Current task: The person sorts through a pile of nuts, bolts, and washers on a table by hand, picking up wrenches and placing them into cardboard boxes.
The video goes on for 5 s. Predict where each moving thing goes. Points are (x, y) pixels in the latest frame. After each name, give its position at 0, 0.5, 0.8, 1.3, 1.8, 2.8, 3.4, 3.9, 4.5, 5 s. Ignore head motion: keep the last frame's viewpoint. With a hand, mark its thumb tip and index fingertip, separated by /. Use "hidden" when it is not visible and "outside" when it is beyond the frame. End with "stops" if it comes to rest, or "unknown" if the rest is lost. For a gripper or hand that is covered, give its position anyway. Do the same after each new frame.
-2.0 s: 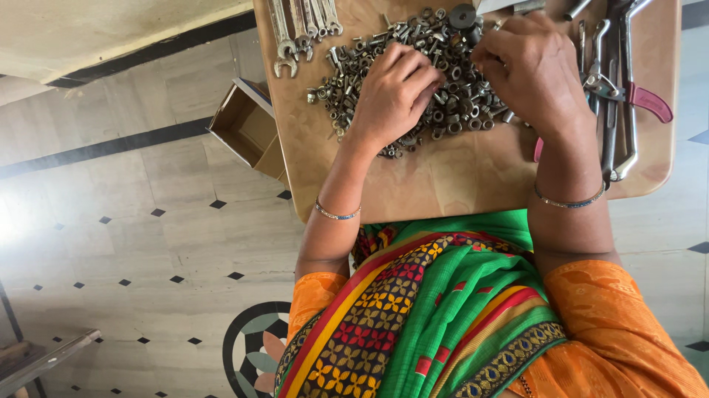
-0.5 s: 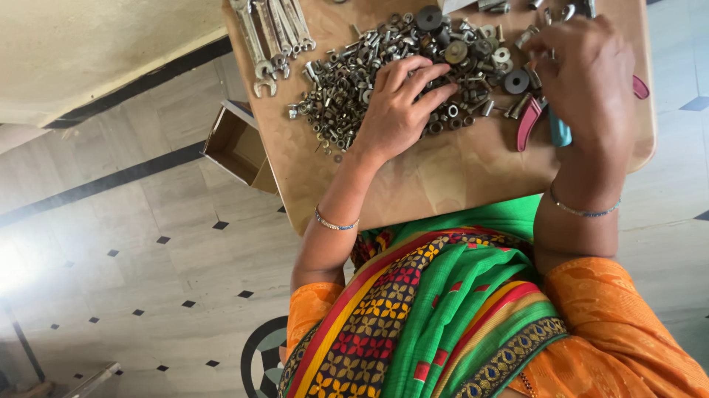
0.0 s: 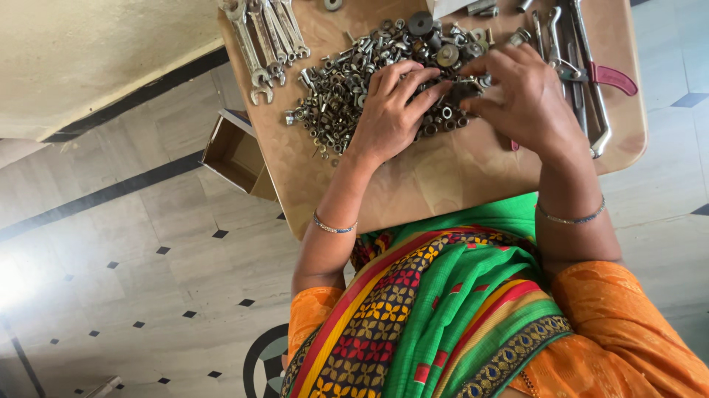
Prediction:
dark flat washer: hidden hidden hidden hidden (433, 70) (412, 77) (327, 15) outside outside outside
yellow-green washer: (448, 54) (441, 49) hidden hidden hidden (489, 43) stops
left hand: (417, 105)/(444, 84) (421, 94)/(427, 68) (414, 92)/(421, 65) (415, 95)/(427, 71) (421, 89)/(419, 57) (405, 80)/(406, 62) (320, 19)/(315, 3) outside (338, 0)/outside (348, 2)/outside
right hand: (471, 108)/(473, 74) (458, 63)/(434, 36) (474, 46)/(447, 19) (458, 62)/(450, 58) (448, 71)/(449, 60) (426, 87)/(423, 86) (439, 84)/(431, 89) (453, 83)/(445, 86) (456, 86)/(447, 89) (450, 88)/(445, 91)

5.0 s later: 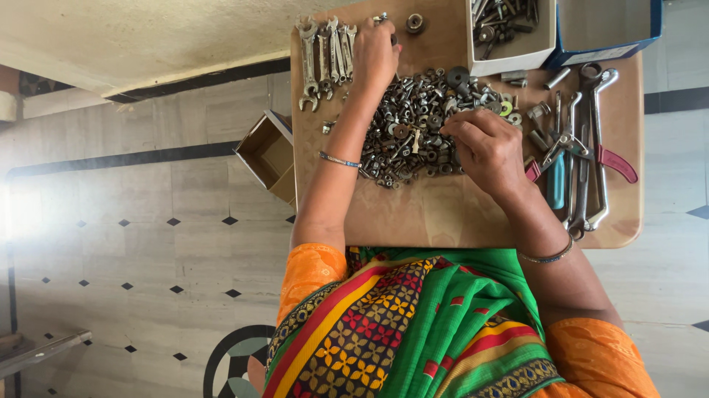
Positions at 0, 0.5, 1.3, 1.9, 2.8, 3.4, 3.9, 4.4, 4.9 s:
dark flat washer: (393, 39) (394, 39) hidden hidden (373, 55) stops
rusty flat washer: (401, 130) (401, 130) (401, 130) (401, 130) (401, 130) (413, 126) (406, 130) (406, 125) (373, 57)
left hand: (398, 46)/(391, 32) (397, 48)/(391, 30) (410, 30)/(422, 20) (408, 27)/(412, 28) (372, 118)/(374, 109) (377, 123)/(380, 114) (393, 138)/(390, 120) (383, 129)/(383, 114) (366, 61)/(364, 54)
right hand: (455, 131)/(449, 131) (457, 131)/(449, 129) (459, 130)/(451, 128) (462, 126)/(452, 123) (422, 134)/(414, 133) (408, 130)/(410, 118) (412, 124)/(411, 119) (408, 127)/(408, 125) (415, 113)/(415, 110)

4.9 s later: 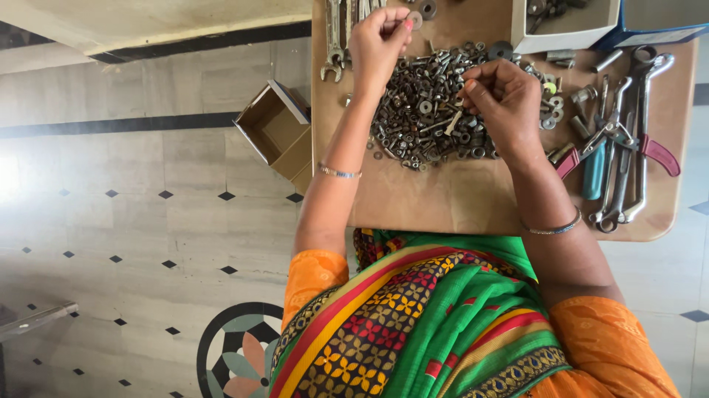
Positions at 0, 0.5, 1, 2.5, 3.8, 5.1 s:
left hand: (410, 22)/(408, 14) (415, 8)/(416, 4) (416, 7)/(413, 4) (345, 29)/(327, 33) (328, 27)/(322, 27) (330, 24)/(325, 26)
right hand: (469, 81)/(469, 77) (476, 76)/(474, 73) (476, 76)/(474, 71) (365, 26)/(385, 5) (357, 22)/outside (371, 18)/outside

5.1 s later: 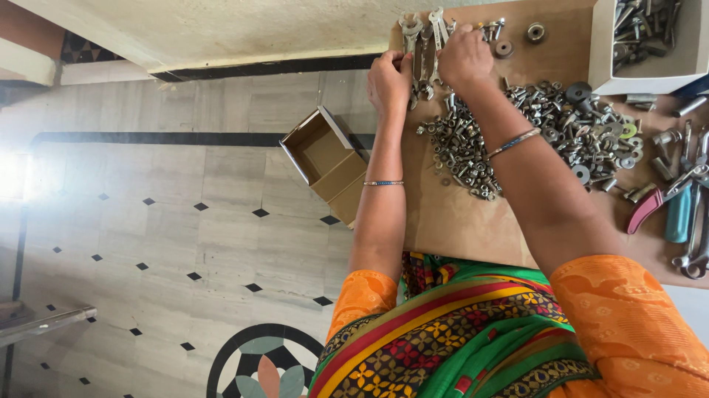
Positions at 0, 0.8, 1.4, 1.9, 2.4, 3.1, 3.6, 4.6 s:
bunch of open-ended wrenches: (424, 53) (420, 49) (421, 46) (420, 41) (421, 41) (420, 46) (685, 46) outside
left hand: (408, 54)/(401, 56) (421, 70)/(395, 49) (407, 69)/(394, 53) (404, 64)/(386, 58) (409, 60)/(398, 61) (426, 54)/(417, 49) outside outside
right hand: (441, 52)/(469, 37) (419, 72)/(459, 41) (444, 52)/(462, 48) (448, 54)/(460, 46) (447, 52)/(459, 47) (582, 41)/(578, 54) outside outside

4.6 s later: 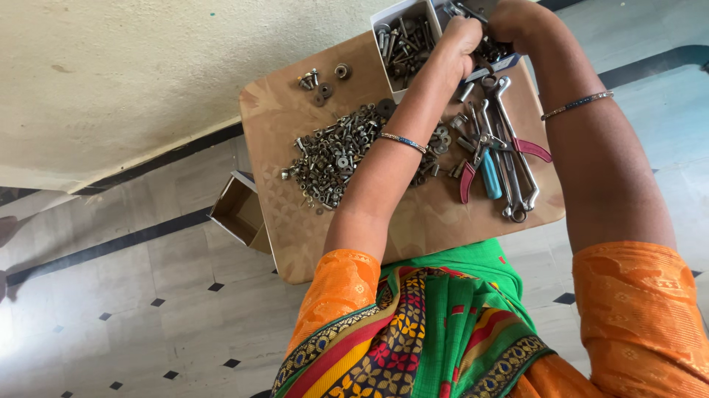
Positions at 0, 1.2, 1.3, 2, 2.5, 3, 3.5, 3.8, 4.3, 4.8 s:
bunch of open-ended wrenches: (483, 46) (439, 56) (434, 57) (362, 91) (509, 57) (534, 51) (396, 112) (325, 159) (254, 186) (261, 186)
left hand: (480, 28)/(490, 26) (458, 27)/(460, 59) (406, 33)/(432, 41) (294, 124)/(314, 81) (471, 82)/(467, 51) (487, 71)/(490, 71) (341, 58)/(345, 76) (299, 99)/(312, 109) (226, 175)/(234, 180) (284, 194)/(278, 196)

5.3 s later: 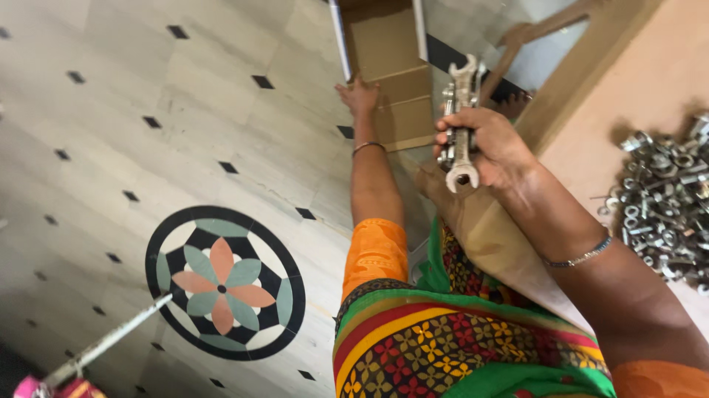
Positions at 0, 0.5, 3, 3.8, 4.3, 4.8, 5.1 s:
bunch of open-ended wrenches: (462, 122) (391, 131) outside outside (508, 4) (513, 4) (507, 8)
brown cardboard box with flap lid: (380, 33) (359, 36) outside hidden outside hidden hidden
left hand: (380, 81)/(354, 69) (311, 83)/(307, 87) outside (589, 147)/(611, 121) (582, 149)/(621, 124) stops
right hand: (448, 116)/(444, 118) (377, 129)/(382, 127) outside (563, 3)/(564, 4) (496, 5)/(492, 14) (544, 10)/(547, 0) (512, 17)/(530, 7)

